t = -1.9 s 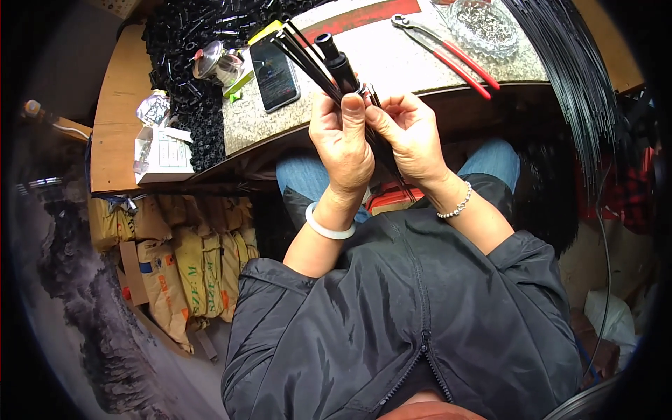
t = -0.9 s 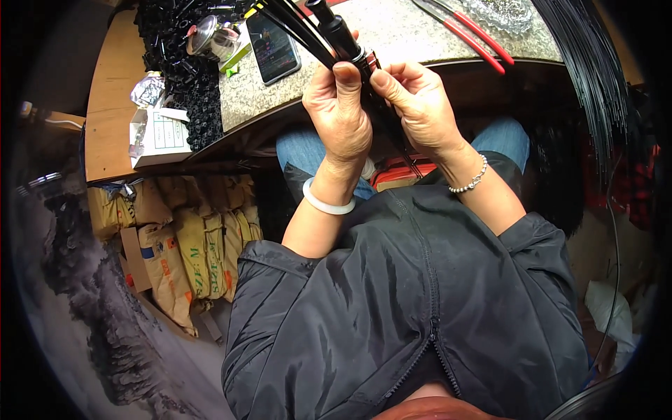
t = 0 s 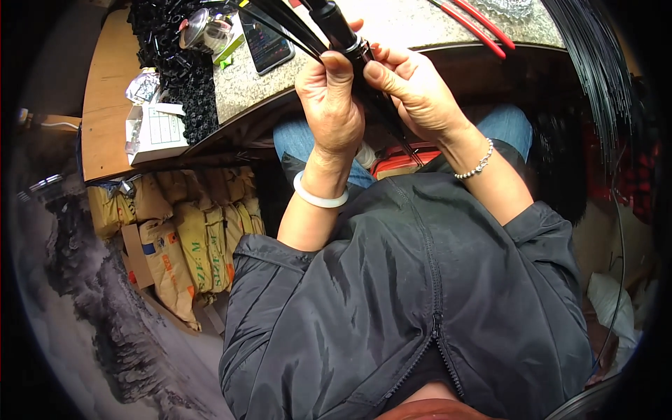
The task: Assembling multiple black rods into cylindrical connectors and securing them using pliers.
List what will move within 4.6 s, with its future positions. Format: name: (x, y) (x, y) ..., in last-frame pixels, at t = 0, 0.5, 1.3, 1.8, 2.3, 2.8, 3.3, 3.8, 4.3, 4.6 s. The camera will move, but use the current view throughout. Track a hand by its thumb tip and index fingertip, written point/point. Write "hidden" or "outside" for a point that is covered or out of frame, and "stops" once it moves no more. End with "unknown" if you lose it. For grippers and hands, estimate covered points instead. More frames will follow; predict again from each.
black rod bundle with cylindrical connector: (365, 82) (364, 81) (364, 81) (364, 82) (364, 83) (367, 82) (369, 83) (342, 60) (340, 59) (343, 69)
left hand: (326, 57)/(347, 23) (321, 58)/(339, 22) (314, 58)/(332, 21) (321, 61)/(336, 24) (320, 62)/(334, 24) (321, 63)/(345, 22) (334, 64)/(357, 25) (312, 44)/(344, 2) (371, 27)/(374, 4) (375, 45)/(386, 32)
right hand: (366, 71)/(351, 56) (370, 61)/(353, 57) (370, 65)/(359, 51) (367, 51)/(353, 54) (368, 68)/(362, 60) (374, 53)/(348, 50) (373, 58)/(349, 41) (353, 128)/(358, 113) (367, 117)/(375, 60) (347, 86)/(370, 19)

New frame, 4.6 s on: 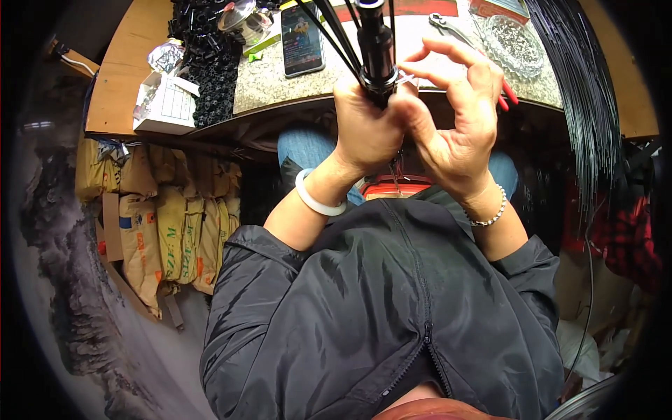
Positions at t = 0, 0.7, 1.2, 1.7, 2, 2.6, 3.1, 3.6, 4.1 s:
black rod bundle with cylindrical connector: (381, 92) (370, 99) (354, 89) (340, 84) (338, 85) (324, 82) (343, 86) (361, 91) (349, 81)
red-handled pliers: (470, 46) (470, 46) (470, 46) (470, 46) (470, 46) (460, 47) (478, 62) (459, 59) (459, 62)
left hand: (413, 80)/(423, 72) (405, 78)/(418, 65) (395, 75)/(398, 46) (383, 60)/(391, 39) (374, 57)/(374, 33) (353, 55)/(361, 40) (372, 59)/(381, 54) (387, 74)/(391, 77) (367, 63)/(367, 50)
right hand: (387, 108)/(420, 59) (419, 119)/(430, 103) (429, 93)/(428, 88) (389, 131)/(394, 111) (384, 128)/(375, 108) (479, 66)/(489, 61) (484, 113)/(483, 114) (472, 80)/(484, 76) outside

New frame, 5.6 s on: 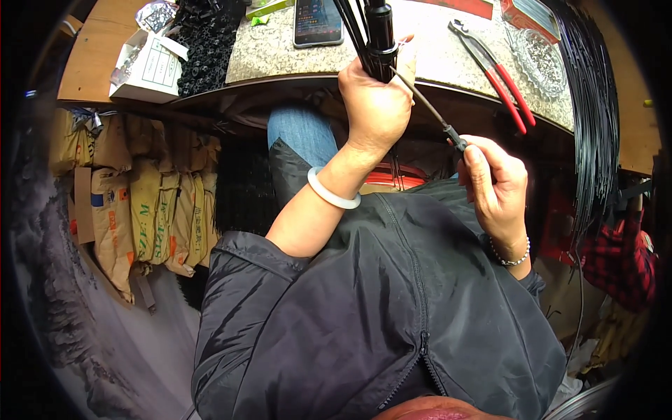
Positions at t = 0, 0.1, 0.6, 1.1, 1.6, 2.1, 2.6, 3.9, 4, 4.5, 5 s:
black rod bundle with cylindrical connector: (382, 73) (382, 71) (381, 70) (370, 69) (308, 65) (378, 69) (391, 74) (385, 106) (381, 104) (382, 98) (392, 100)
red-handled pliers: (491, 71) (491, 71) (491, 71) (491, 71) (491, 71) (487, 61) (507, 69) (468, 194) (461, 190) (472, 155) (470, 149)
orange-handled screwdriver: (449, 132) (448, 131) (450, 137) (455, 134) (481, 31) outside hidden hidden hidden hidden hidden
left hand: (412, 54)/(414, 45) (413, 53)/(414, 44) (407, 51)/(409, 44) (400, 49)/(403, 41) (362, 54)/(371, 34) (428, 70)/(441, 43) (434, 58)/(447, 42) (444, 101)/(444, 69) (432, 91)/(441, 65) (435, 89)/(437, 77) (434, 95)/(440, 98)
right hand: (464, 151)/(457, 144) (465, 149)/(453, 145) (455, 162)/(461, 139) (456, 156)/(460, 132) outside (498, 89)/(499, 85) (478, 151)/(493, 112) (488, 263)/(471, 223) (473, 273)/(459, 218) (486, 212)/(488, 177) (488, 196)/(475, 141)

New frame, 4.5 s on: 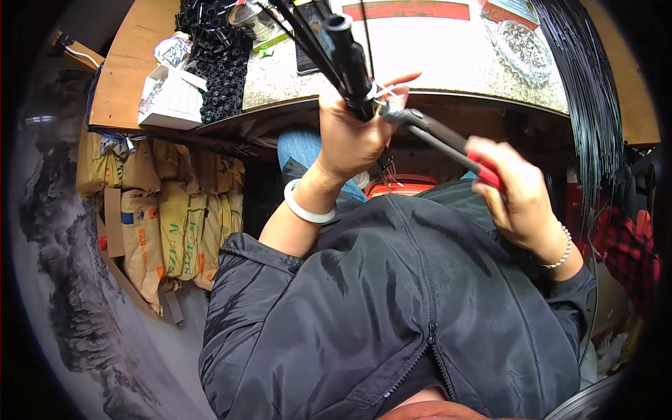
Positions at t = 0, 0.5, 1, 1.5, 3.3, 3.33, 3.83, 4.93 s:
black rod bundle with cylindrical connector: (363, 109) (373, 110) (380, 101) (390, 105) (377, 87) (377, 87) (379, 103) (388, 105)
red-handled pliers: (452, 147) (448, 142) (464, 130) (476, 73) (485, 106) (485, 106) (455, 161) (456, 141)
left hand: (406, 95)/(408, 84) (408, 100)/(413, 101) (407, 90)/(413, 80) (431, 102)/(436, 81) (404, 74)/(411, 47) (403, 74)/(410, 47) (419, 75)/(423, 52) (424, 90)/(430, 67)
right hand: (476, 200)/(471, 165) (475, 183)/(455, 135) (490, 163)/(501, 152) (409, 116)/(416, 85) (509, 139)/(526, 122) (509, 139)/(527, 124) (475, 257)/(455, 193) (477, 182)/(458, 150)

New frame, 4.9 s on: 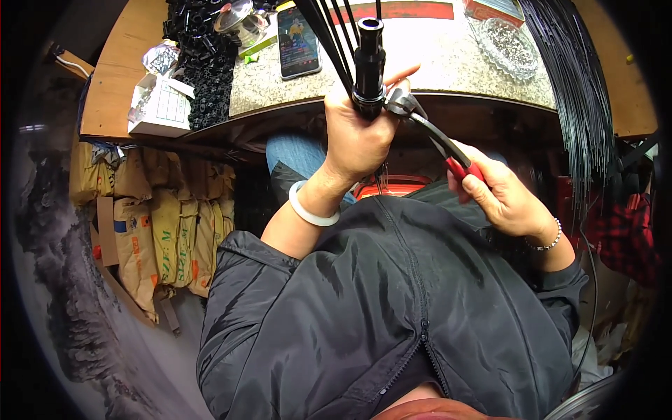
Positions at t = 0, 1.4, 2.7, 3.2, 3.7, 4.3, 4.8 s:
black rod bundle with cylindrical connector: (369, 107) (398, 112) (386, 122) (384, 118) (386, 115) (350, 93) (350, 92)
red-handled pliers: (439, 141) (531, 58) (452, 213) (439, 220) (430, 210) (456, 54) (440, 117)
left hand: (404, 90)/(411, 67) (440, 96)/(446, 76) (431, 107)/(432, 78) (433, 120)/(423, 78) (437, 118)/(423, 83) (386, 66)/(395, 47) (382, 60)/(389, 46)
right hand: (461, 181)/(442, 149) (491, 59)/(479, 73) (419, 136)/(431, 111) (397, 136)/(410, 110) (398, 129)/(411, 105) (458, 105)/(434, 73) (465, 159)/(443, 120)

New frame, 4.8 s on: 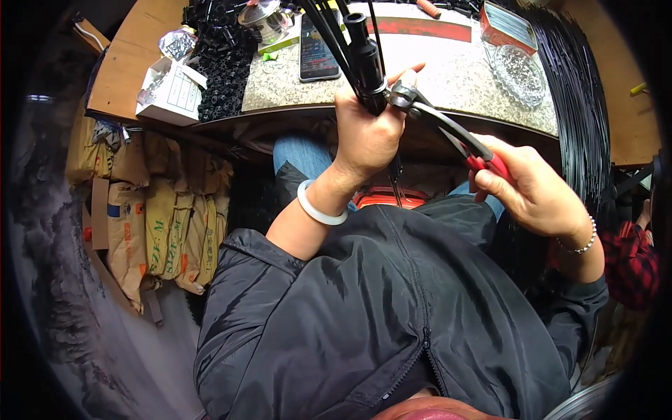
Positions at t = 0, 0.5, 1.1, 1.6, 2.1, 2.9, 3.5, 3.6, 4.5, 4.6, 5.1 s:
black rod bundle with cylindrical connector: (375, 103) (377, 100) (377, 97) (304, 77) (414, 189) (474, 158) (483, 190) (469, 202) (507, 150) (506, 148) (503, 130)
red-handled pliers: (456, 136) (455, 143) (466, 127) (454, 80) (460, 83) stops
left hand: (409, 77)/(416, 64) (418, 81)/(423, 101) (413, 84)/(428, 78) (326, 32)/(346, 18) (238, 121)/(283, 128) (512, 126)/(519, 116) (514, 182)/(524, 161) (509, 196)/(518, 174) (236, 78)/(231, 69) (237, 76)/(233, 70) (227, 75)/(225, 65)
right hand: (477, 178)/(458, 139) (470, 173)/(451, 159) (481, 163)/(488, 167) (467, 107)/(473, 84) (440, 241)/(451, 150) (414, 172)/(424, 165) (588, 183)/(536, 142) (585, 199)/(546, 170) (536, 121)/(504, 115) (534, 117)/(502, 110) (504, 115)/(500, 103)

